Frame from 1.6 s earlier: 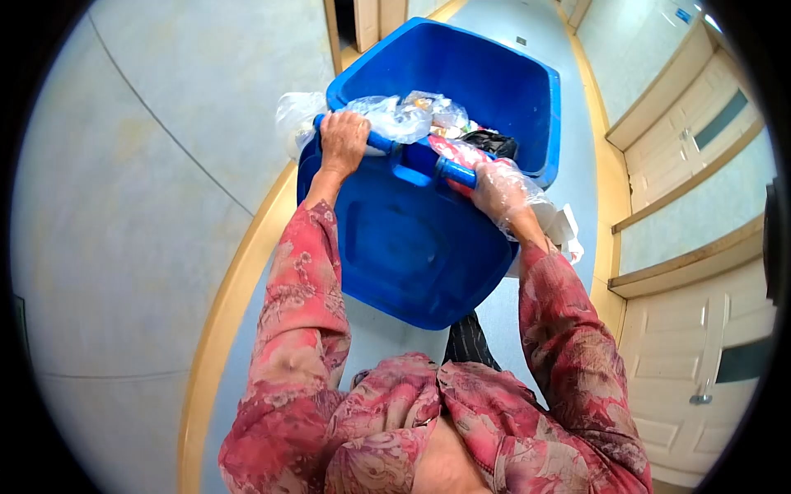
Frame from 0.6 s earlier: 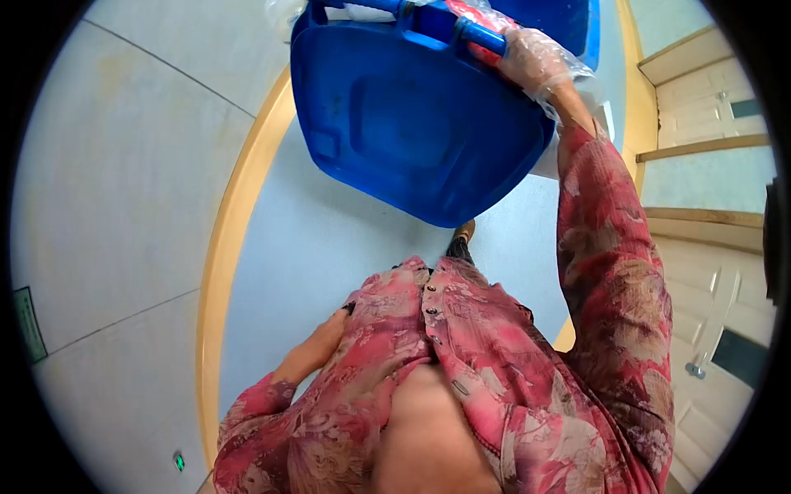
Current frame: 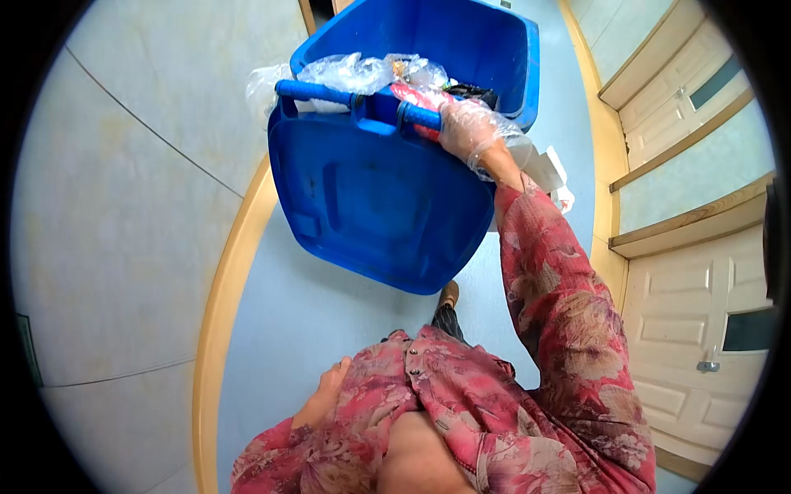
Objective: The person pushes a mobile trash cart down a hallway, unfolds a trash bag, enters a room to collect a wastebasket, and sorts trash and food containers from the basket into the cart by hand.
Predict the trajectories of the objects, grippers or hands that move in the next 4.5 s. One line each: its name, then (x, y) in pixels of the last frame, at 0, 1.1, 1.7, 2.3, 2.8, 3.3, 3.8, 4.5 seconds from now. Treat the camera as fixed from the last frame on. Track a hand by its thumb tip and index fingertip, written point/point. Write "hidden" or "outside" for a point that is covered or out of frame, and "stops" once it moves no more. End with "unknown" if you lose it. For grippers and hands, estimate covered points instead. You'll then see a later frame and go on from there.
blue wheeled trash cart: (398, 123) (393, 224) stops
roll of black trash bags: hidden (322, 267) (343, 297) (336, 358) (324, 357) (287, 394) hidden hidden
black trash bag: hidden hidden (366, 289) (443, 325) (446, 329) (509, 300) (472, 330) (458, 322)
left hand: (346, 376)/(345, 363) (326, 289)/(321, 257) (351, 298)/(356, 275) (340, 347)/(340, 322) (326, 353)/(335, 324) (295, 400)/(303, 350) (360, 413)/(358, 385) (457, 318)/(457, 297)
right hand: (426, 128)/(451, 123) (370, 252)/(356, 255) (365, 282)/(362, 279) (585, 251)/(582, 243) (595, 262)/(592, 259) (602, 281)/(599, 288) (531, 313)/(530, 308) (472, 315)/(475, 286)

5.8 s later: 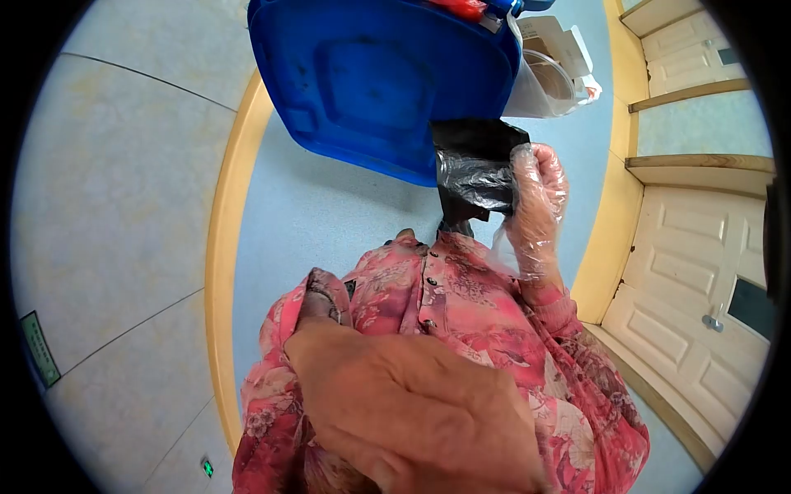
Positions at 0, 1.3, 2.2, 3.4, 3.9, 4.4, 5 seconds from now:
black trash bag: (476, 170) (461, 182) (435, 189) (483, 184) (472, 190) (462, 193) (457, 185)
left hand: (478, 393)/(496, 383) (452, 171)/(442, 174) (388, 141)/(395, 139) (481, 231)/(473, 216) (444, 246)/(446, 242) (377, 223)/(376, 217) (460, 232)/(454, 204)
right hand: (518, 152)/(517, 152) (481, 170)/(481, 173) (487, 161)/(474, 164) (514, 128)/(510, 128) (499, 166)/(497, 166) (524, 165)/(514, 161) (493, 190)/(476, 185)

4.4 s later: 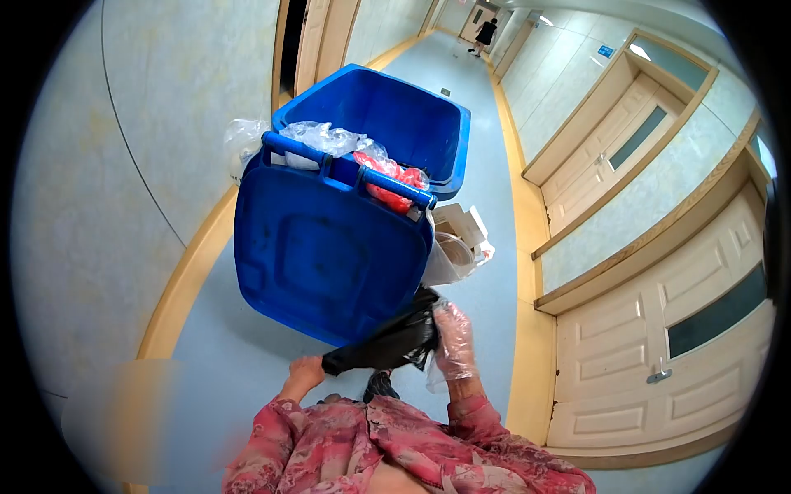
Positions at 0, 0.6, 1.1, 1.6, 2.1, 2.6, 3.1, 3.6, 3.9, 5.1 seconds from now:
black trash bag: (393, 340) (394, 326) (386, 336) (360, 337) (356, 335) (348, 339) (352, 341) (354, 335) (360, 335) (352, 330)
left hand: (318, 372)/(317, 368) (397, 360)/(392, 339) (388, 364)/(386, 357) (354, 329)/(356, 334) (369, 341)/(362, 341) (357, 339)/(347, 341) (355, 340)/(348, 343) (357, 350)/(346, 346) (360, 348)/(356, 344) (307, 325)/(305, 323)
right hand: (438, 306)/(431, 305) (419, 326)/(407, 326) (407, 329)/(402, 336) (423, 320)/(404, 323) (386, 324)/(372, 331) (363, 326)/(358, 334) (369, 328)/(366, 340) (360, 339)/(366, 349) (368, 342)/(377, 356) (401, 329)/(400, 334)

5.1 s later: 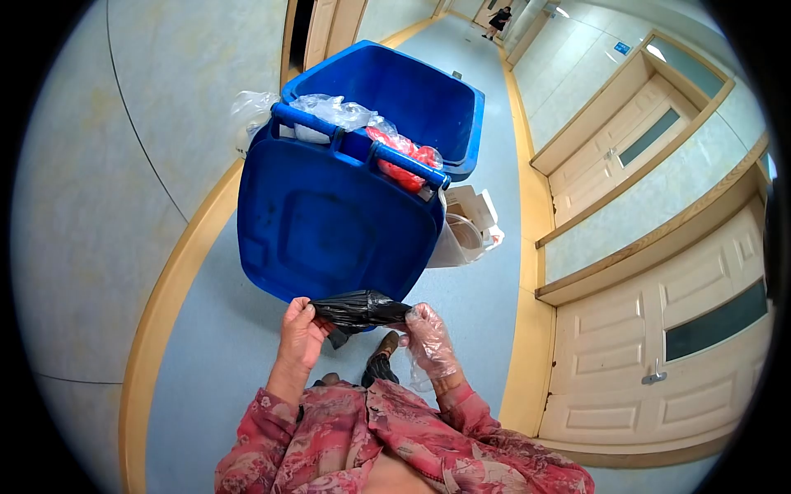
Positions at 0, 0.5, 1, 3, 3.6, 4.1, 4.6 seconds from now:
black trash bag: (358, 311) (384, 320) (349, 326) (568, 337) (526, 370) (569, 359) (607, 336)
left hand: (311, 304)/(309, 302) (358, 325)/(351, 318) (305, 293)/(308, 288) (574, 295)/(570, 297) (529, 320)/(530, 322) (561, 318)/(551, 321) (608, 305)/(605, 309)
right hand: (409, 312)/(408, 317) (426, 308)/(425, 303) (387, 337)/(392, 319) (596, 363)/(592, 363) (548, 397)/(544, 396) (581, 397)/(584, 398) (614, 374)/(609, 375)

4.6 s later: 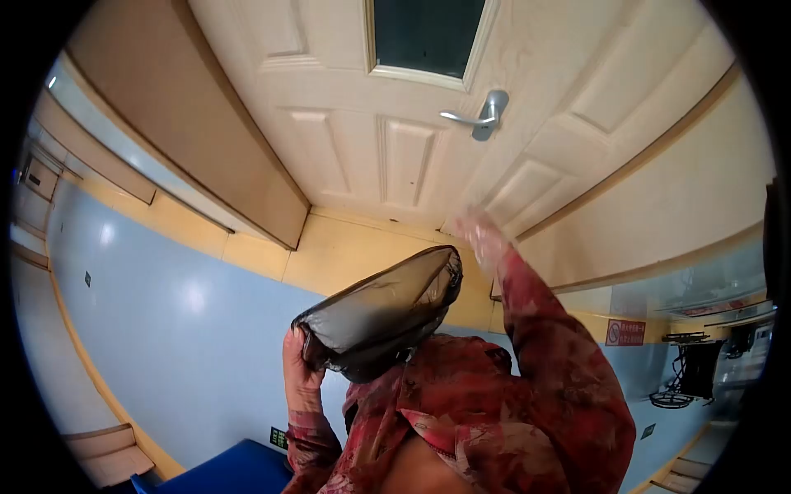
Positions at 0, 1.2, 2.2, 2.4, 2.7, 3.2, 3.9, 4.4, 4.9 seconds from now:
black trash bag: (377, 315) (324, 207) (338, 183) (352, 174) (402, 133) (449, 145) (506, 160) (517, 183) (529, 217)
cream door with glass panel: (395, 80) (400, 74) (383, 89) (380, 93) (380, 89) (368, 86) (371, 136) stops
left hand: (299, 326)/(308, 317) (305, 202)/(314, 202) (361, 187)/(359, 188) (375, 195)/(378, 189) (432, 156)/(428, 157) (471, 155)/(469, 159) (505, 154)/(504, 160) (528, 200)/(529, 204) (537, 217)/(536, 221)
right hand: (464, 211)/(459, 209) (479, 120)/(481, 132) (468, 108)/(470, 116) (469, 109)/(470, 114) (455, 106)/(455, 108) (467, 108)/(465, 115) (573, 229)/(571, 230) (572, 233)/(574, 233) (567, 227)/(570, 227)

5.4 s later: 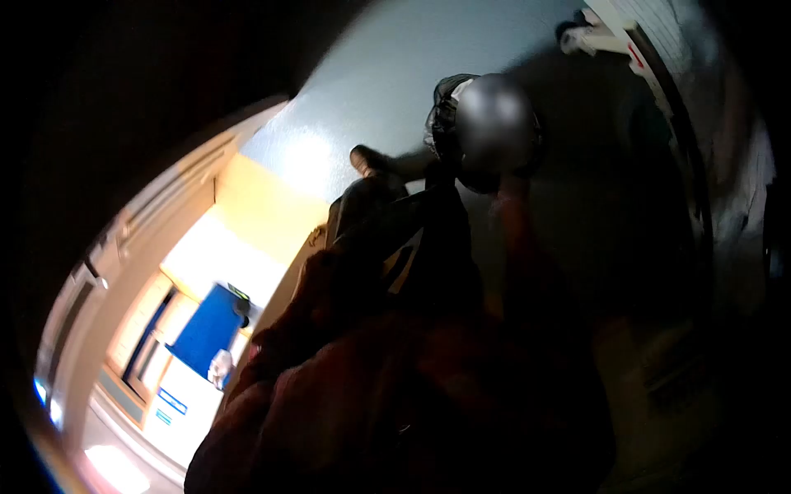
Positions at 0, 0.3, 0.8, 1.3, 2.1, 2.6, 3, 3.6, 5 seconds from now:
black trash bag: (365, 220) (338, 258) (387, 266) (400, 257) (384, 249) (373, 258) (408, 200) (401, 162) (397, 166)
wastebasket with black liner: (484, 130) (383, 151) (334, 193) (345, 180) (336, 185) (341, 174) (354, 154) stops
small white bottle: hidden hidden hidden hidden hidden hidden (253, 152) (205, 113) (232, 94)
left hand: (338, 257)/(332, 258) (314, 267)/(299, 254) (336, 265)/(358, 248) (358, 252)/(375, 244) (348, 248)/(349, 228) (358, 221)/(369, 214) (385, 191)/(385, 185) (386, 179)/(382, 174) (381, 185)/(379, 179)
right hand: (492, 173)/(498, 174) (421, 182)/(438, 181) (366, 184)/(380, 175) (374, 189)/(390, 177) (277, 190)/(270, 172) (267, 193)/(262, 186) (255, 155)/(244, 137) (213, 109)/(198, 107) (243, 92)/(222, 84)

